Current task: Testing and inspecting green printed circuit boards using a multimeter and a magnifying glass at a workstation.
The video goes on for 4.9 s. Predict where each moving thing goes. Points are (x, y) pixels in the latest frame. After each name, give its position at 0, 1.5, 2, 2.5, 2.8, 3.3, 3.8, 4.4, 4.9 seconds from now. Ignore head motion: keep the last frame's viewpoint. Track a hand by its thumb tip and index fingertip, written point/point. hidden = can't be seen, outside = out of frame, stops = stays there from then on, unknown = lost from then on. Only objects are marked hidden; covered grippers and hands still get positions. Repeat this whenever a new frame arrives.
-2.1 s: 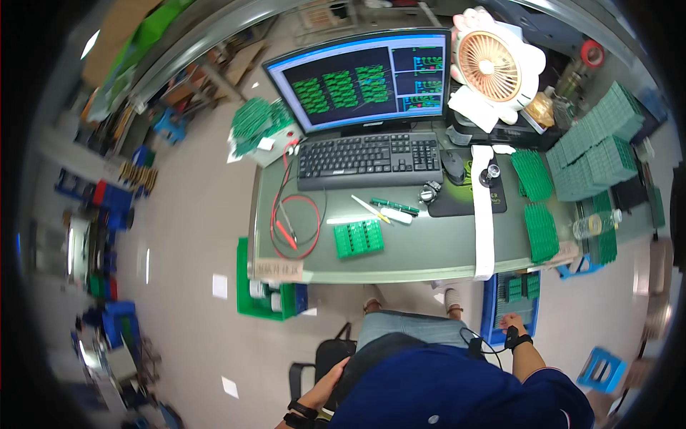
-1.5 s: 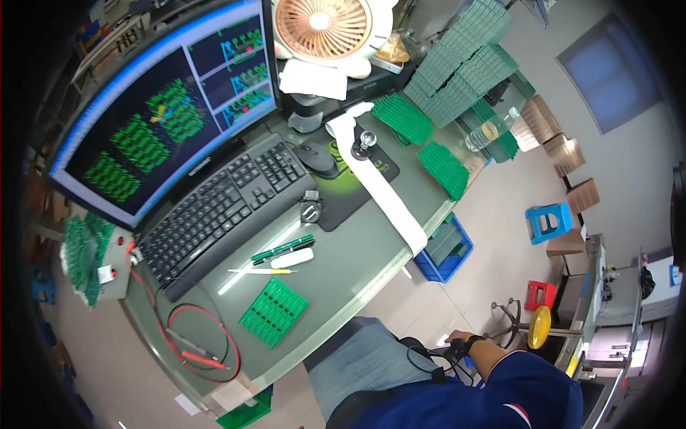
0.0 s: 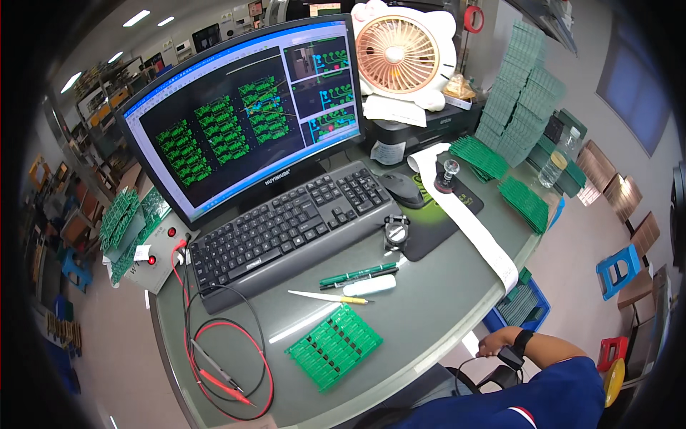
red multimeter probe: (225, 388) (225, 388) (225, 388) (225, 388) (225, 388) (206, 376) (179, 399) (241, 347) (303, 353)
gray multimeter probe: (214, 366) (214, 366) (214, 366) (214, 366) (214, 366) (195, 354) (161, 370) (217, 327) (283, 341)
white and yellow craft knife: (330, 297) (330, 297) (330, 297) (330, 297) (330, 297) (306, 289) (319, 227) (331, 259) (405, 221)
left hand: (300, 415)/(308, 421) (289, 415)/(301, 426) outside outside outside (204, 362)/(186, 351) (161, 365)/(167, 370) (215, 322)/(231, 327) (318, 352)/(318, 342)
right hand: (476, 360)/(484, 358) (421, 104)/(423, 95) (428, 106)/(429, 96) (441, 95)/(445, 86) (400, 234)/(391, 230) (320, 299)/(318, 278) (327, 237)/(329, 235) (323, 264)/(324, 255) (384, 207)/(344, 228)

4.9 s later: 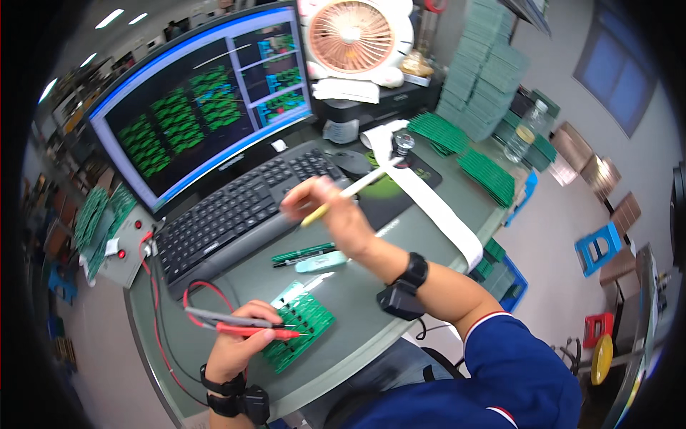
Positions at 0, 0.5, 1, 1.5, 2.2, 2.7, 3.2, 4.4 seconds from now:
red multimeter probe: (255, 331) (261, 328) (266, 327) (264, 325) (234, 304) (205, 276) (216, 277) (170, 317)
gray multimeter probe: (236, 320) (239, 313) (243, 312) (244, 310) (211, 295) (182, 269) (195, 264) (152, 312)
white and yellow craft knife: (348, 192) (343, 174) (320, 168) (324, 172) (350, 167) (335, 263) (334, 275) (303, 353)
green circuit board panel: (299, 326) (299, 326) (299, 326) (299, 326) (299, 326) (299, 326) (299, 326) (289, 357)
left hand: (271, 331)/(271, 320) (279, 331)/(284, 321) (283, 330)/(288, 320) (280, 328)/(287, 318) (247, 302)/(251, 289) (203, 258)/(222, 265) (212, 262)/(232, 271) (152, 303)/(178, 302)
right hand: (324, 179)/(290, 203) (319, 161)/(322, 160) (301, 158)/(306, 155) (305, 161)/(311, 160) (339, 160)/(346, 157) (310, 257)/(315, 247) (300, 268)/(302, 258) (300, 370)/(268, 348)

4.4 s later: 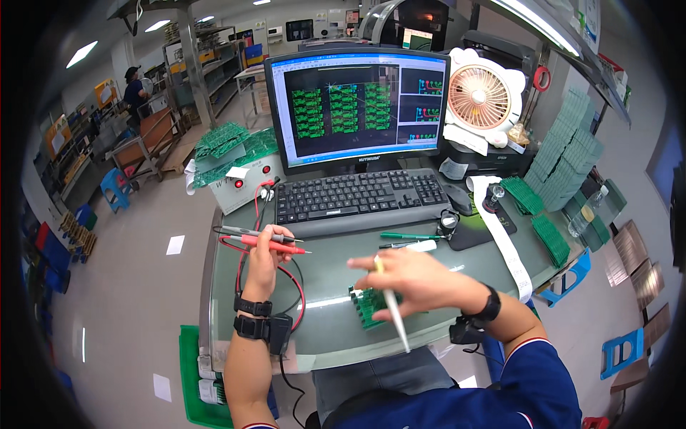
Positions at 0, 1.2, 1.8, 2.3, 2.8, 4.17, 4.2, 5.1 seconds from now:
red multimeter probe: (272, 246) (324, 279) (313, 288) (306, 283) stops
gray multimeter probe: (257, 234) (359, 255) (392, 273) (396, 278) (392, 280) (388, 275) (389, 275) (328, 251)
white and yellow craft knife: (391, 304) (387, 253) (412, 289) (406, 294) (403, 295) (398, 301) (398, 301) (341, 278)
left hand: (265, 226)/(288, 237) (340, 263)/(343, 289) (324, 270)/(336, 300) (329, 284)/(325, 283) (328, 286)/(324, 285) (328, 278)/(324, 283) (328, 279)/(324, 284) (328, 278)/(334, 268)
right hand: (379, 319)/(366, 290) (350, 255)/(359, 254) (372, 285)/(379, 283) (369, 295)/(377, 287) (368, 297)/(374, 288) (362, 292)/(371, 285) (362, 292)/(371, 285) (322, 265)/(333, 249)

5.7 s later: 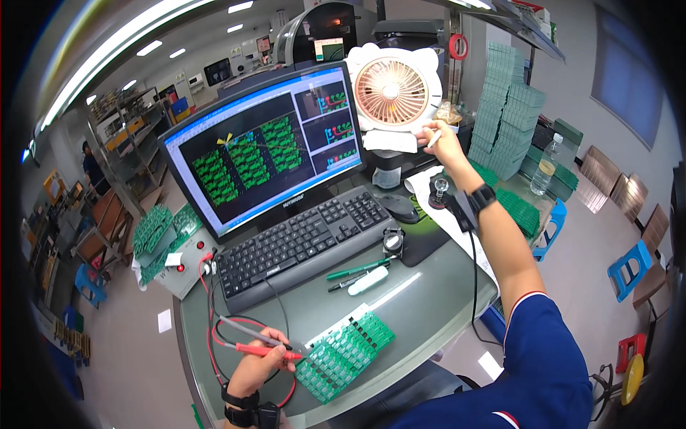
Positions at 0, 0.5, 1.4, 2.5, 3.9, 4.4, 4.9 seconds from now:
gray multimeter probe: (260, 336) (253, 338) (256, 339) (248, 342) (244, 351) hidden hidden
white and yellow craft knife: (434, 138) (432, 127) (408, 221) (440, 230) (359, 328) (361, 332) (362, 333)
black folding magnifier: (392, 242) (392, 242) (392, 242) (392, 242) (328, 350) stops
white and pink desk fan: (393, 92) (392, 93) (388, 107) stops
left hand: (285, 347)/(285, 342) (284, 352)/(285, 348) (288, 353)/(289, 350) (254, 344)/(290, 369) (306, 375)/(320, 392) (298, 387)/(330, 388) (301, 386)/(328, 392)
right hand: (423, 127)/(421, 129) (418, 131)/(428, 118) (378, 218)/(372, 198) (418, 216)/(418, 214) (350, 336)/(343, 333) (353, 339)/(343, 334) (355, 341)/(344, 336)

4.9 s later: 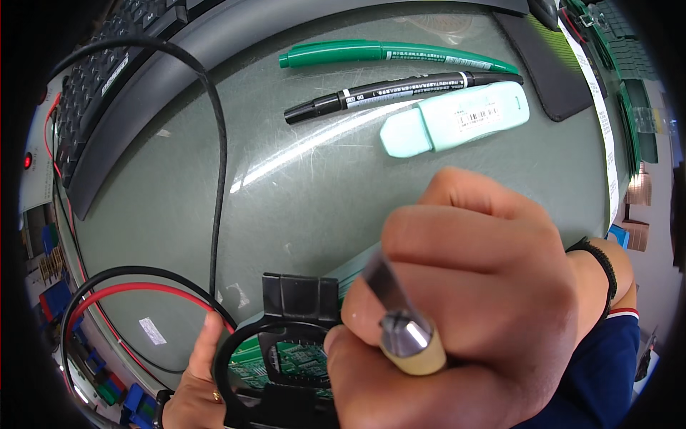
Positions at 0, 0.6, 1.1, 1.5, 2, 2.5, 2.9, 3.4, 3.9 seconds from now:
red multimeter probe: hidden outside outside outside outside outside outside outside (251, 428)
gray multimeter probe: hidden outside (176, 401) outside (203, 408) (202, 397) (205, 398) (204, 393) (214, 386)
white and yellow craft knife: (414, 345) (423, 347) (585, 115) hidden (479, 341) (493, 363) (487, 341) (485, 343) (485, 328)
green circuit board panel: (300, 356) (364, 380) (360, 338) (363, 371) (354, 358) (352, 357) (351, 356) (350, 354) (351, 348)
black folding magnifier: (285, 354) (288, 372) (532, 47) (575, 60) stops
left hand: outside outside outside/(311, 425) outside outside/(335, 427) outside/(333, 425) stops
right hand: (380, 352)/(347, 365) (362, 341)/(348, 331) (565, 63)/(571, 73) unknown

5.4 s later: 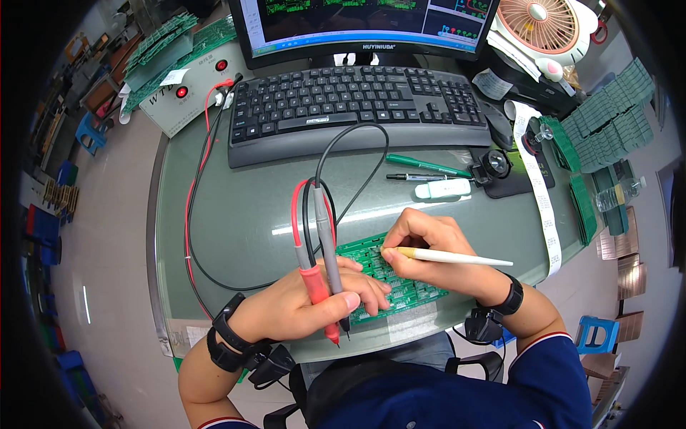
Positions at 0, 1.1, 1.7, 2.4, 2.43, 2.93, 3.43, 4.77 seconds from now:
red multimeter probe: (320, 302) (321, 304) (320, 304) (321, 305) (321, 305) (322, 301) (343, 257) (300, 286)
gray multimeter probe: (329, 252) (329, 254) (328, 254) (329, 256) (329, 256) (330, 252) (371, 208) (311, 240)
white and yellow craft knife: (448, 257) (449, 260) (450, 259) (451, 261) (451, 260) (443, 249) (449, 234) (430, 291)
green circuit board panel: (389, 273) (389, 274) (389, 273) (388, 274) (388, 274) (393, 277) (407, 285) (392, 267)
left hand: (360, 298)/(374, 313) (358, 300)/(376, 311) (355, 300)/(371, 312) (360, 301)/(377, 311) (360, 301)/(377, 312) (361, 297)/(372, 312) (378, 241)/(362, 276) (337, 282)/(356, 309)
right hand: (387, 257)/(398, 250) (389, 256)/(399, 247) (386, 256)/(401, 248) (385, 257)/(401, 247) (385, 257)/(400, 248) (384, 252)/(392, 245) (385, 219)/(355, 222) (389, 279)/(403, 268)

